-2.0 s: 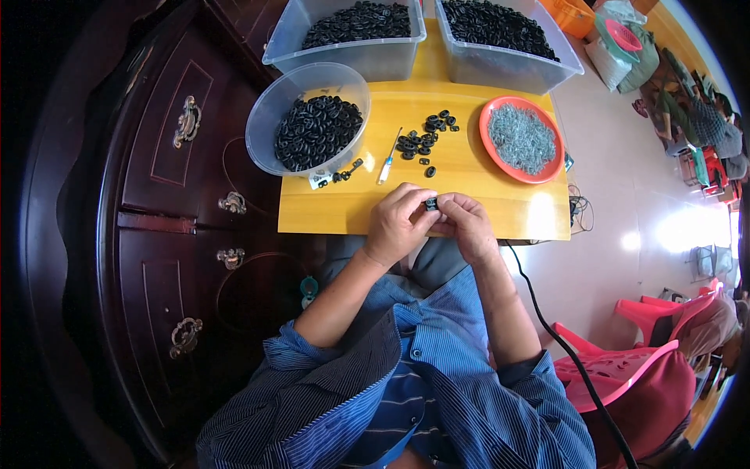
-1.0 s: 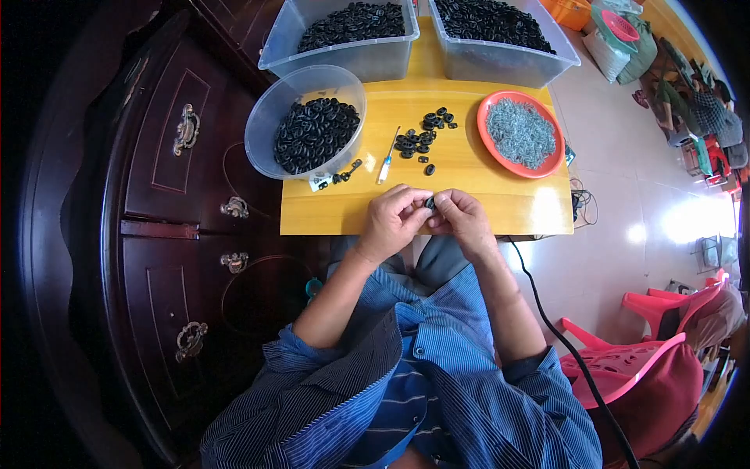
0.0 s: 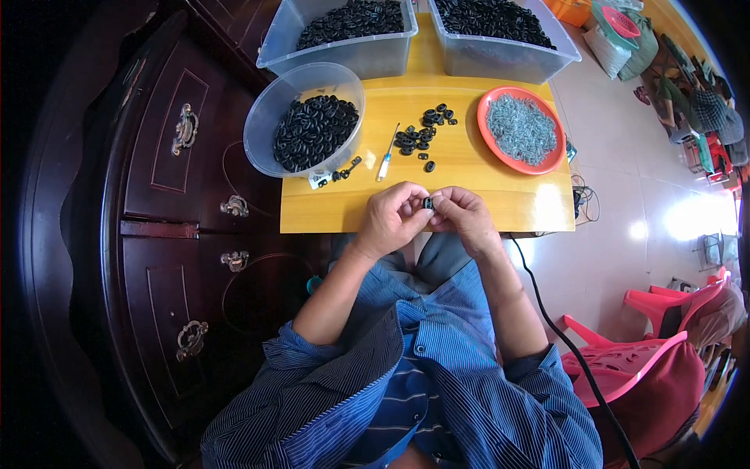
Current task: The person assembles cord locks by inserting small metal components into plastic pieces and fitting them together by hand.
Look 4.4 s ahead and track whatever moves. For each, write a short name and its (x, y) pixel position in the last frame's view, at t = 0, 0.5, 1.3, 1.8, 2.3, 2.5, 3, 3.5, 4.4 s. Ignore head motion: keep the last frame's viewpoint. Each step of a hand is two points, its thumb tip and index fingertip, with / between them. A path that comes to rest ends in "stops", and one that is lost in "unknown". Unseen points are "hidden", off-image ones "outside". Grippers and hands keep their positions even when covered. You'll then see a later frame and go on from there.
left hand: (428, 210)/(425, 198) (426, 210)/(424, 199) (429, 210)/(428, 198) (423, 208)/(428, 196) (422, 207)/(427, 192) (427, 209)/(431, 194) (428, 211)/(434, 198) (431, 218)/(433, 191) (437, 205)/(440, 189)

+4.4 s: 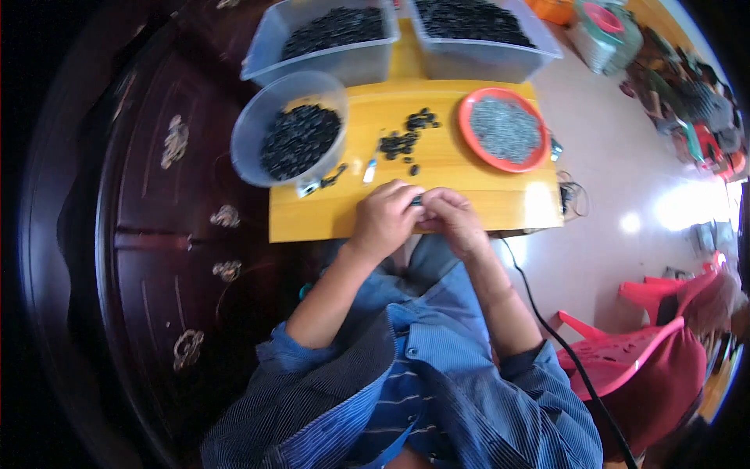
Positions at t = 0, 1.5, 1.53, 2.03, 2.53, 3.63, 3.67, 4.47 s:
left hand: (418, 208)/(420, 192) (409, 207)/(411, 197) (407, 208)/(409, 198) (322, 74)/(314, 37) (396, 209)/(398, 199) (476, 184)/(477, 174) (482, 182)/(483, 171) (491, 165)/(485, 164)
right hand: (427, 196)/(420, 202) (420, 194)/(415, 200) (419, 194)/(414, 200) (404, 163)/(407, 154) (401, 163)/(410, 157) (507, 177)/(504, 177) (512, 177)/(509, 176) (529, 178)/(524, 172)

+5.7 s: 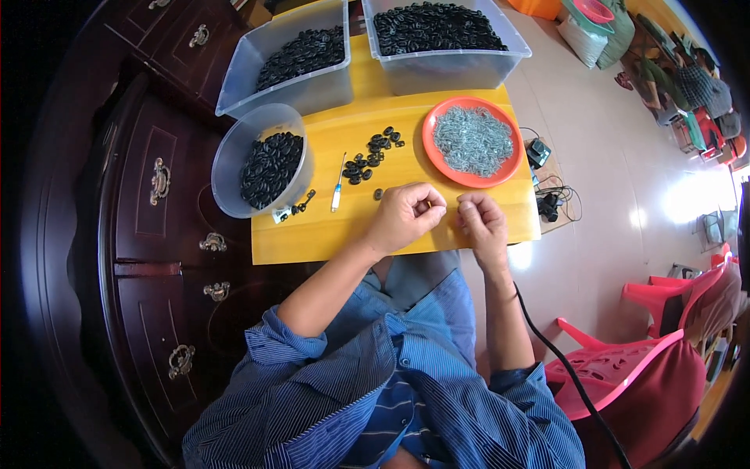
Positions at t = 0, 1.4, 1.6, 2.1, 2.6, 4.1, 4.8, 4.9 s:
black oval cord lock shell: (377, 193) (377, 193) (377, 193) (377, 193) (377, 193) (377, 193) (394, 216) (397, 219)
small black cord lock plunger: hidden hidden hidden hidden (398, 211) (400, 213) (406, 207) (413, 199)
tiny metal spring: (443, 206) (363, 221) (364, 219) (366, 215) (368, 212) (396, 212) (402, 206) (409, 198)
left hand: (441, 208)/(440, 208) (365, 223)/(367, 217) (362, 228)/(365, 226) (364, 225)/(366, 222) (380, 212)/(378, 201) (378, 204)/(376, 186) (385, 207)/(380, 202) (394, 210)/(392, 207)
right hand: (464, 205)/(460, 201) (405, 219)/(406, 223) (454, 197)/(454, 198) (480, 177)/(482, 176) (401, 214)/(401, 208) (402, 216)/(407, 207) (410, 208)/(415, 200) (417, 201)/(422, 195)

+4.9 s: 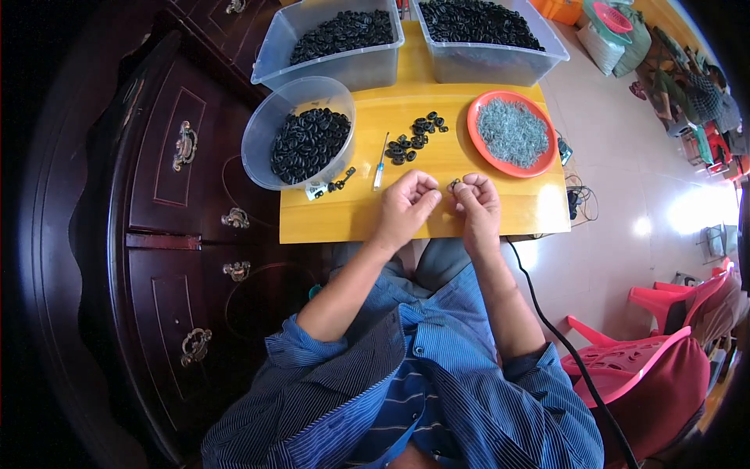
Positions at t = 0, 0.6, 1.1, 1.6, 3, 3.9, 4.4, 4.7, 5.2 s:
black oval cord lock shell: (441, 202) (456, 223) (450, 229) (413, 199) (422, 208) (426, 204) (428, 202) (427, 200) hidden
small black cord lock plunger: (455, 184) (454, 174) (454, 174) (440, 200) (428, 208) hidden hidden hidden hidden
tiny metal spring: (451, 183) hidden hidden (436, 200) hidden hidden hidden hidden hidden
left hand: (437, 193)/(435, 189) (450, 221)/(456, 214) (448, 237)/(454, 225) (417, 210)/(418, 193) (424, 216)/(430, 200) (428, 211)/(429, 193) (429, 207)/(431, 194) (431, 206)/(433, 191) (397, 202)/(401, 198)
right hand: (459, 186)/(464, 180) (460, 177)/(458, 174) (457, 177)/(455, 173) (445, 199)/(448, 191) (434, 209)/(434, 202) (438, 196)/(431, 202) (440, 196)/(434, 202) (439, 196)/(434, 201) (430, 204)/(427, 207)

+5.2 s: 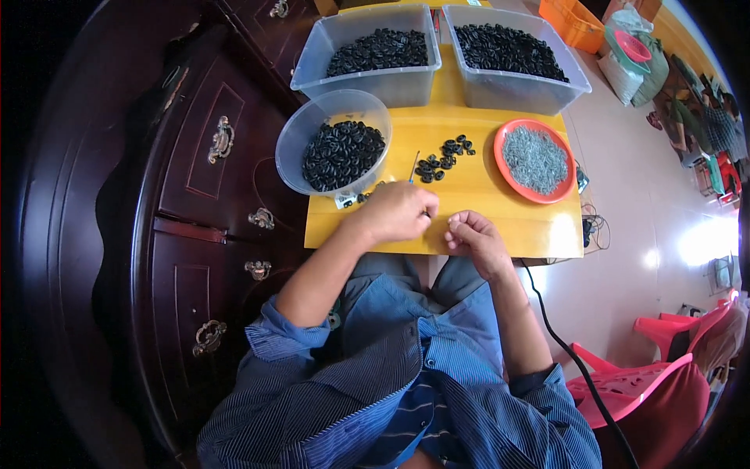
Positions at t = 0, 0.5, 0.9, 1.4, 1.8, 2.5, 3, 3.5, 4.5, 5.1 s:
left hand: (424, 218)/(427, 214) (421, 198)/(424, 186) (403, 217)/(405, 208) (405, 217)/(407, 212) (406, 217)/(409, 212) (406, 219)/(409, 214) (406, 221)/(408, 218) (476, 204)/(475, 199) (531, 192)/(527, 190) (526, 193)/(522, 193)
right hand: (454, 221)/(450, 225) (450, 217)/(448, 221) (442, 174)/(442, 170) (450, 167)/(452, 159) (449, 166)/(452, 162) (452, 170)/(463, 167) (477, 189)/(475, 189) (523, 205)/(521, 207) (547, 206)/(538, 202) (544, 203)/(539, 205)

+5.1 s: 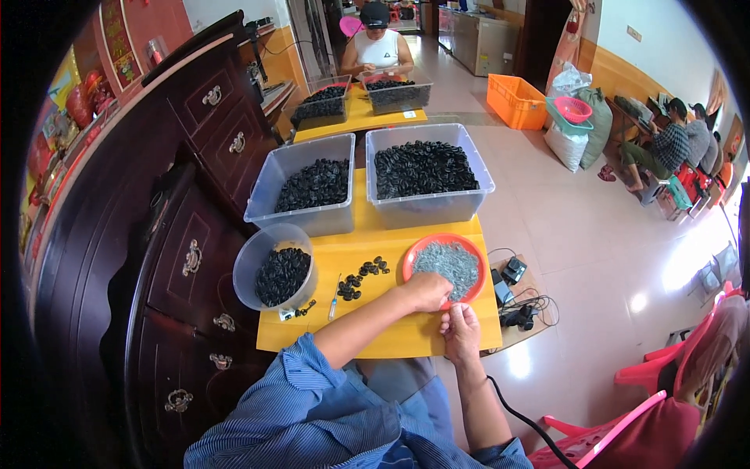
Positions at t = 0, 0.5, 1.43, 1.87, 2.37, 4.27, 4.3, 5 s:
small black cord lock plunger: hidden hidden hidden hidden (444, 303) (374, 324) stops
left hand: (443, 298)/(440, 298) (446, 302)/(441, 303) (437, 309)/(434, 309) (437, 317)/(435, 316) (394, 316)/(398, 314) (365, 322)/(364, 314) stops
right hand: (456, 305)/(453, 308) (458, 304)/(454, 307) (459, 304)/(456, 306) (460, 306)/(457, 308) (446, 307)/(441, 308) (378, 322)/(381, 317) stops

